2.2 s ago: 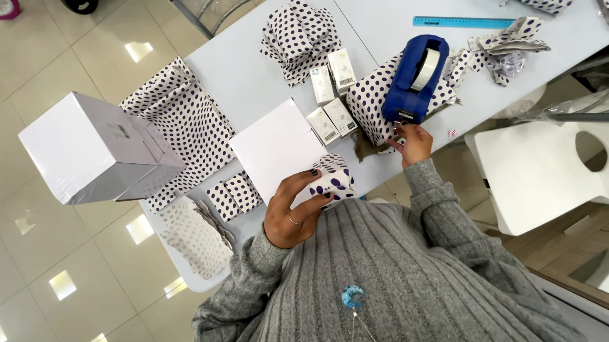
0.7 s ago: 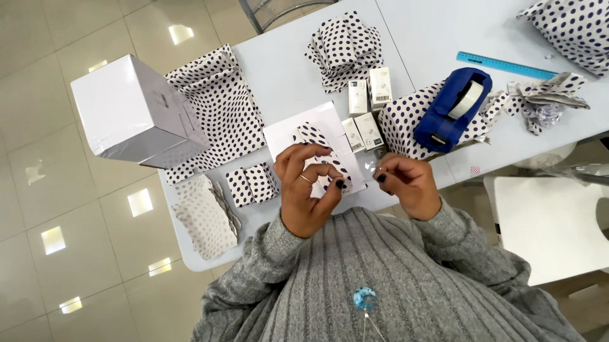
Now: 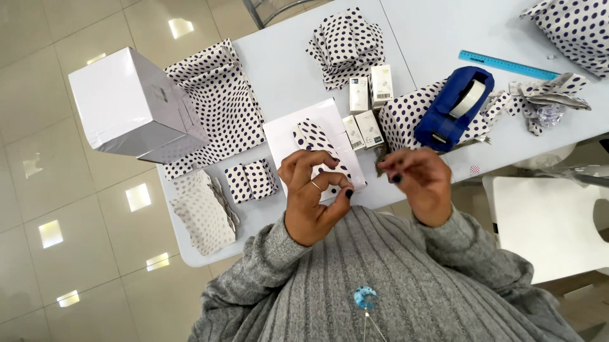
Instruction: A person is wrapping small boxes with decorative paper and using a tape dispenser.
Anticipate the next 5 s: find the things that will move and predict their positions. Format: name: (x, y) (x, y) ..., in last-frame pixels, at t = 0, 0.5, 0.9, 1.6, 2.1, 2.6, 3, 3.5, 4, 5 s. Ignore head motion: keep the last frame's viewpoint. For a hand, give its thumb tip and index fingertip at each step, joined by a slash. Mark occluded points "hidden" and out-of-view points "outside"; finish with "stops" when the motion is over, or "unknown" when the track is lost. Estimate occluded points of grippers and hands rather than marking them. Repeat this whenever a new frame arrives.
small box wrapped in polka-dot paper: (320, 152) (320, 152) (320, 152) (320, 157) (330, 157) (334, 184) (337, 193) (335, 196) (338, 194) (342, 198)
piece of clear tape: (362, 189) (362, 193) (365, 192) hidden hidden (380, 154) (398, 202) (381, 256) (388, 228) (371, 210)
left hand: (348, 186)/(345, 188) (356, 189)/(350, 192) (363, 193)/(354, 197) (313, 192)/(316, 169) (318, 187)/(308, 182) (327, 199)/(326, 193) (331, 210)/(330, 207) (326, 218)/(339, 226) (333, 208)/(338, 210) (337, 212)/(341, 210)
right hand: (394, 171)/(402, 167) (369, 191)/(368, 193) (367, 187)/(366, 189) (359, 174)/(358, 147) (338, 180)/(348, 168) (346, 195)/(370, 157) (355, 209)/(378, 221) (370, 223)/(382, 263) (363, 213)/(377, 237) (378, 215)/(378, 209)

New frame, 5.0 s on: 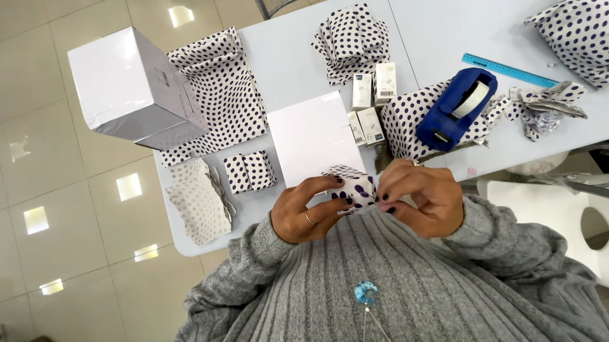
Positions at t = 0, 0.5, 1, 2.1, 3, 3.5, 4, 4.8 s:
small box wrapped in polka-dot paper: (352, 189) (345, 189) (343, 186) (332, 158) (323, 155) (320, 151) (319, 153) (315, 152)
piece of clear tape: (379, 203) (359, 198) hidden hidden hidden hidden hidden hidden
left hand: (342, 205)/(347, 203) (343, 207)/(348, 208) (340, 209)/(345, 210) (313, 162)/(306, 157) (319, 162)/(319, 159) (304, 171)/(314, 143) (314, 158)/(317, 151) (321, 165)/(312, 150)
right hand: (386, 209)/(386, 203) (361, 191)/(358, 196) (356, 202)/(353, 193) (345, 164)/(360, 151) (335, 155)/(336, 152) (325, 162)/(328, 146) (325, 157)/(325, 145) (320, 164)/(321, 153)

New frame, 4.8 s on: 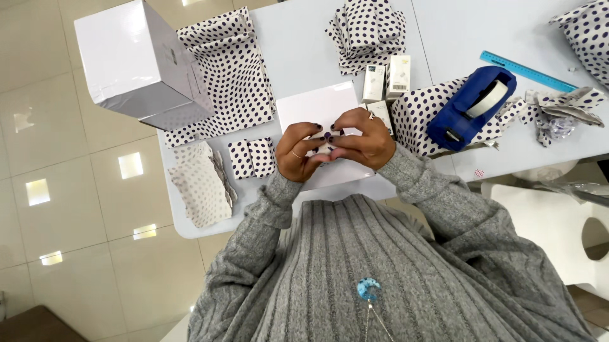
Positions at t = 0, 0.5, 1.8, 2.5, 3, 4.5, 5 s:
small box wrapped in polka-dot paper: (326, 143) (329, 145) (331, 147) (328, 146) (328, 145) (338, 145) (338, 155)
left hand: (331, 156)/(323, 140) (335, 159)/(324, 151) (332, 157)/(321, 147) (331, 156)/(319, 145) (332, 156)/(319, 145) (338, 158)/(328, 155) (341, 162)/(332, 158)
right hand: (330, 155)/(332, 144) (471, 130)/(470, 120) (449, 146)/(446, 145) (449, 147)/(447, 144) (445, 145)/(446, 142) (347, 144)/(346, 117) (340, 150)/(341, 148)

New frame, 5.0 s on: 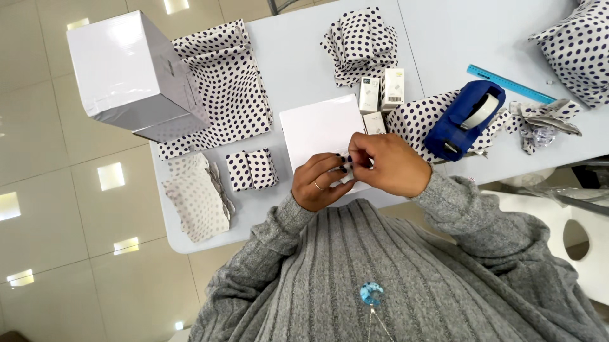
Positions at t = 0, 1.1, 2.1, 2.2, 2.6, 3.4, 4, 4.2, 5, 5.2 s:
small box wrapped in polka-dot paper: (348, 168) (318, 161) (248, 171) (255, 172) stops
polka-dot wrapping paper sheet: (195, 197) (195, 197) (195, 197) (195, 197) (196, 185) (350, 145) (333, 139) (316, 145) (340, 137) (341, 140)
small white product box: (371, 131) (371, 131) (371, 131) (371, 131) (371, 131) (378, 128) (404, 92) (371, 115) (338, 143) (338, 144)
left hand: (354, 175)/(346, 172) (327, 177)/(308, 156) (254, 179)/(229, 170) (237, 184)/(212, 180) (221, 206)/(218, 206) (361, 188)/(368, 172) (335, 171)/(305, 151) (312, 170)/(264, 162) (371, 181)/(325, 135) (357, 173)/(327, 136)
right hand: (354, 164)/(355, 161) (368, 145)/(362, 137) (374, 178)/(374, 175) (380, 179)/(380, 175) (413, 182)/(413, 180) (365, 139)/(356, 122) (387, 123)/(413, 90) (374, 151)/(375, 109) (344, 178)/(360, 115) (363, 153)/(371, 132)

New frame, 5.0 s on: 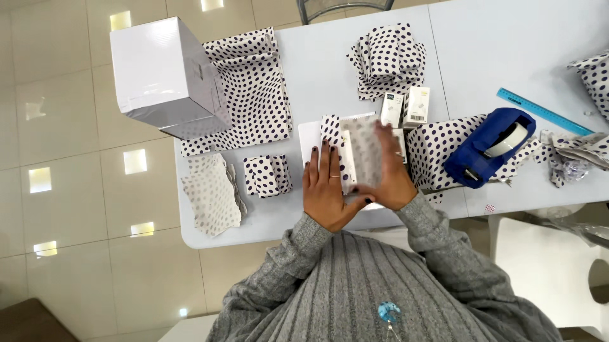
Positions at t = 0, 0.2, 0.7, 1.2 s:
left hand: (376, 200)/(335, 149) (363, 190)/(337, 150) (334, 179)/(349, 148) (338, 172)/(352, 156)
right hand: (349, 194)/(372, 132) (372, 169)/(383, 149) (345, 197)/(347, 163) (388, 210)/(393, 196)

